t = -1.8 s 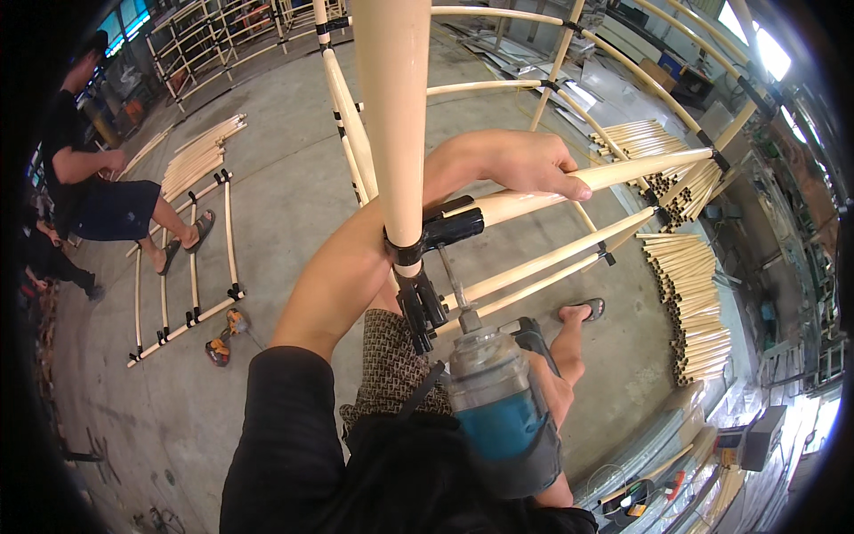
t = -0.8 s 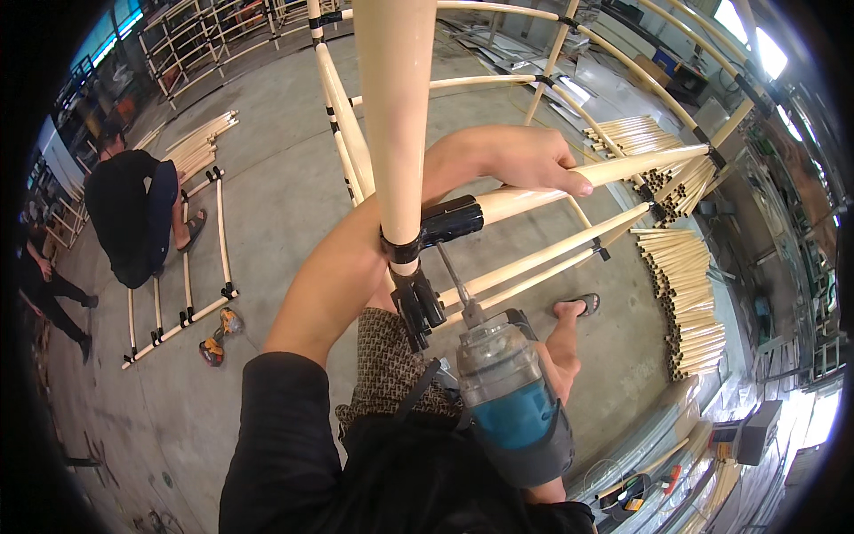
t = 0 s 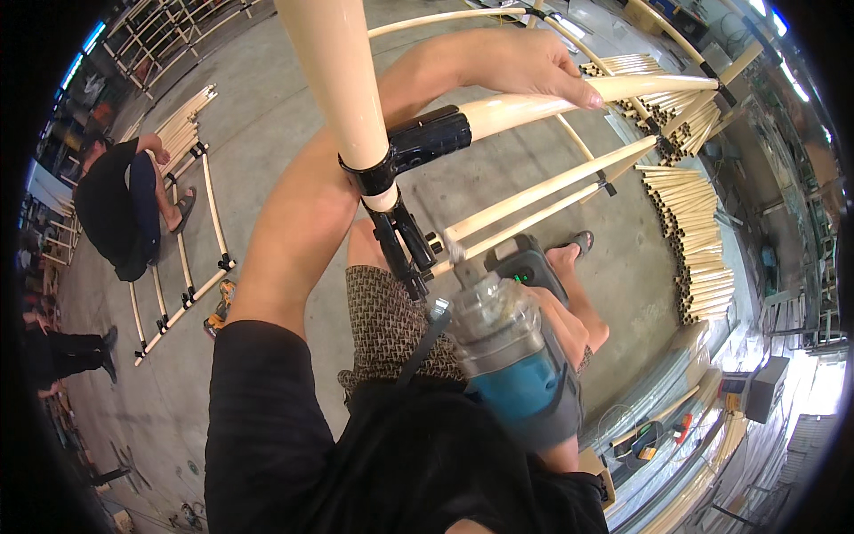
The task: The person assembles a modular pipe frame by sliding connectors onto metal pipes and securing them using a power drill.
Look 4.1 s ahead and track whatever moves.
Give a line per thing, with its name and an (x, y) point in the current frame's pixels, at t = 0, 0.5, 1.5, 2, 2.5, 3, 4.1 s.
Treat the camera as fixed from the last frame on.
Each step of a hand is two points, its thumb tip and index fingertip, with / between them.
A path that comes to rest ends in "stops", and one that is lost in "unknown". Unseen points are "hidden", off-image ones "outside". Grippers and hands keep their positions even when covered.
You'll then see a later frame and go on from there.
teal cordless power drill: (510, 358) (472, 343) (452, 336) (455, 335) (461, 331) (463, 331) (468, 327)
left hand: (597, 109)/(564, 102) (592, 96)/(572, 101) (299, 200)/(304, 205) (491, 229)/(471, 241) (488, 227)/(469, 240) (489, 227)/(468, 240) (466, 228)/(462, 232)
right hand: (493, 332)/(506, 294) (464, 339)/(468, 322) (456, 326)/(454, 304) (443, 334)/(447, 313) (444, 332)/(451, 312) (446, 334)/(456, 315) (454, 326)/(458, 306)

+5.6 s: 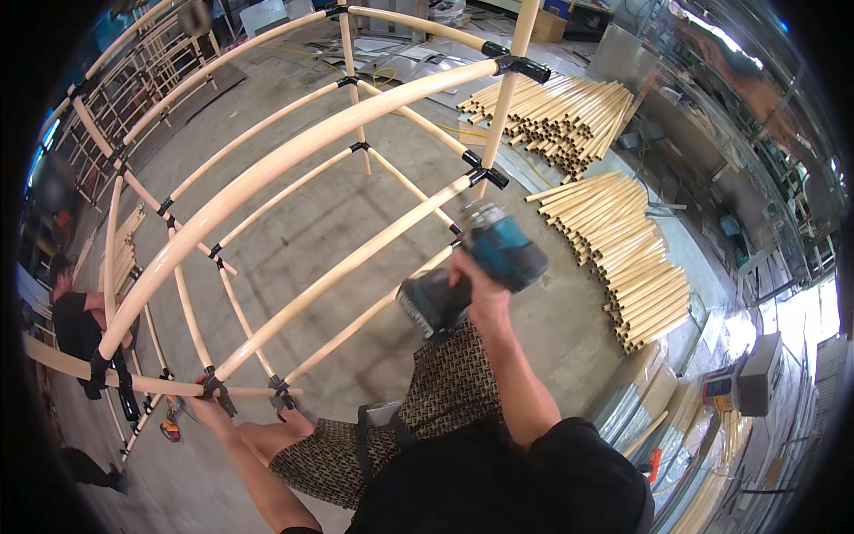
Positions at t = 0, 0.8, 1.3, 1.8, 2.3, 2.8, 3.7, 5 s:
teal cordless power drill: (487, 256) (507, 243) (507, 236) (504, 235) (508, 234) (508, 235) (502, 235) (560, 129)
left hand: (194, 386)/(200, 377) (246, 121)/(240, 118) (322, 98)/(294, 162) (309, 102)/(288, 161) (307, 107)/(286, 157) (308, 103)/(291, 157) (311, 105)/(291, 153) (301, 112)/(285, 160)
right hand: (456, 254)/(459, 256) (497, 231)/(491, 232) (494, 227)/(488, 226) (486, 235)/(486, 233) (489, 233)/(490, 231) (488, 233)/(490, 233) (485, 237)/(488, 234) (541, 140)/(545, 137)

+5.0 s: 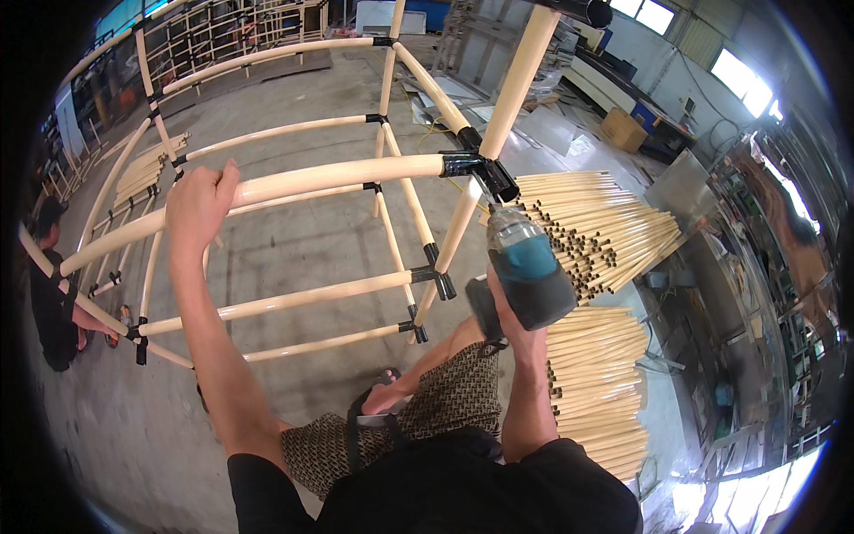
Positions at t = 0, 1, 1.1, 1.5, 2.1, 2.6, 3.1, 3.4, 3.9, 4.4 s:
teal cordless power drill: (523, 267) (541, 257) (535, 259) (535, 259) (555, 252) (560, 250) (525, 246) (505, 247) (511, 244) (547, 262)
left hand: (233, 162)/(216, 200) (234, 160)/(220, 198) (235, 160)/(222, 197) (237, 160)/(225, 197) (260, 158)/(252, 187) (281, 166)/(279, 178) (265, 151)/(257, 175) (251, 149)/(239, 173) (248, 163)/(239, 182) (270, 154)/(262, 187)
right hand: (491, 273)/(500, 270) (502, 270)/(511, 258) (504, 271)/(514, 258) (495, 268)/(509, 254) (506, 253)/(510, 257) (513, 245)/(514, 259) (483, 243)/(487, 241) (471, 243)/(476, 240) (475, 247)/(480, 247) (501, 257)/(502, 270)

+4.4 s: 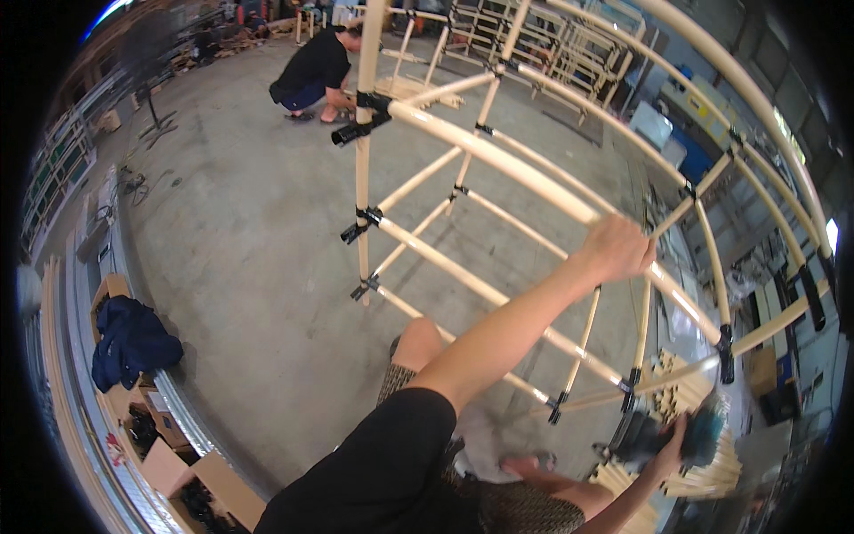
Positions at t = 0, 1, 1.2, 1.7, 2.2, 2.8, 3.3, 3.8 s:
teal cordless power drill: (683, 438) (501, 446) (513, 419) (506, 375) (364, 401) (355, 416) (348, 416) (370, 437)
left hand: (652, 246)/(623, 255) (516, 442)/(498, 418) (529, 429)/(509, 389) (437, 349)/(399, 309) (361, 394)/(334, 368) (361, 421)/(341, 397) (355, 418)/(339, 391) (524, 244)/(532, 218)
right hand: (683, 415)/(675, 423) (505, 450)/(507, 431) (517, 443)/(531, 423) (481, 464)/(488, 450) (485, 474)/(491, 464) (492, 487)/(496, 479) (484, 482)/(487, 472) (474, 476)/(478, 466)

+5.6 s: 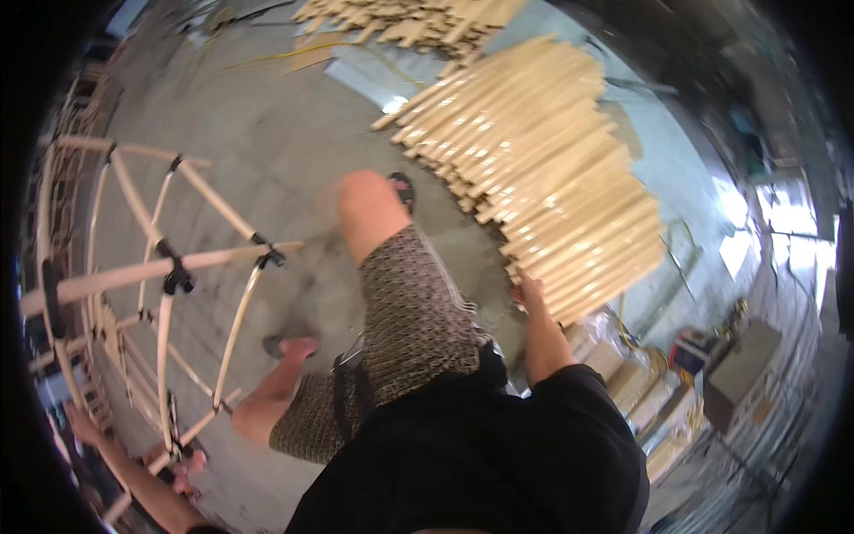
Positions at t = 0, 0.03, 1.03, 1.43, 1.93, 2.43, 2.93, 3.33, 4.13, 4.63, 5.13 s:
beige pipe frame with black connectors: (113, 300) (110, 307) (118, 326) (126, 312) (137, 343) (126, 306) (117, 349) stops
short beige pipe: hidden hidden hidden (602, 249) (590, 217) (545, 118) (306, 199) (308, 352) (349, 361) (345, 376) (336, 393)
short beige pipe: hidden hidden hidden (601, 263) (583, 234) (532, 156) (290, 254) (307, 377) (352, 378) (346, 408) (337, 426)
left hand: (69, 400)/(62, 396) (68, 403)/(60, 399) (204, 306)/(186, 303) (218, 220)/(228, 235) (230, 293)/(237, 301) (252, 294)/(242, 293) (328, 300)/(310, 291) (323, 294)/(341, 286) (350, 338)/(349, 337) (279, 403)/(279, 393) (317, 430)/(304, 448)
right hand: (517, 267)/(517, 281) (514, 265)/(515, 278) (534, 252)/(528, 261) (545, 247)/(536, 255) (554, 210)/(547, 219) (564, 103)/(554, 110) (329, 185)/(326, 199) (306, 331)/(311, 344) (338, 394)/(346, 395) (353, 383)/(375, 380) (340, 408)/(361, 393)

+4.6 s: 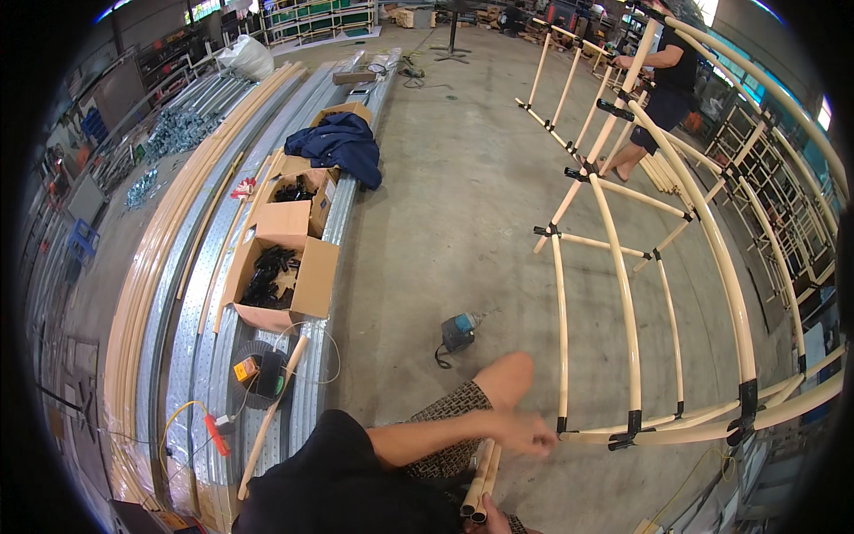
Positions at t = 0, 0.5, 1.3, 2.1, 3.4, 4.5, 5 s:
teal cordless power drill: (459, 331) (459, 331) (467, 331) (582, 325) (600, 518) stops
short beige pipe: (488, 478) (491, 472) (491, 476) (498, 482) (485, 468) (484, 412) (641, 393)
short beige pipe: (478, 478) (480, 476) (483, 477) (490, 497) stops
left hand: (541, 449)/(541, 440) (454, 332)/(454, 298) (461, 344)/(460, 321) (561, 351)/(580, 280) (512, 454)/(507, 446) (505, 440)/(495, 438) (611, 417)/(623, 411)
right hand: (486, 499)/(473, 517) (491, 497)/(480, 511) (493, 510)/(501, 505) (552, 456)/(591, 439) (598, 496)/(609, 501) (586, 494)/(593, 497) (583, 495)/(589, 499)

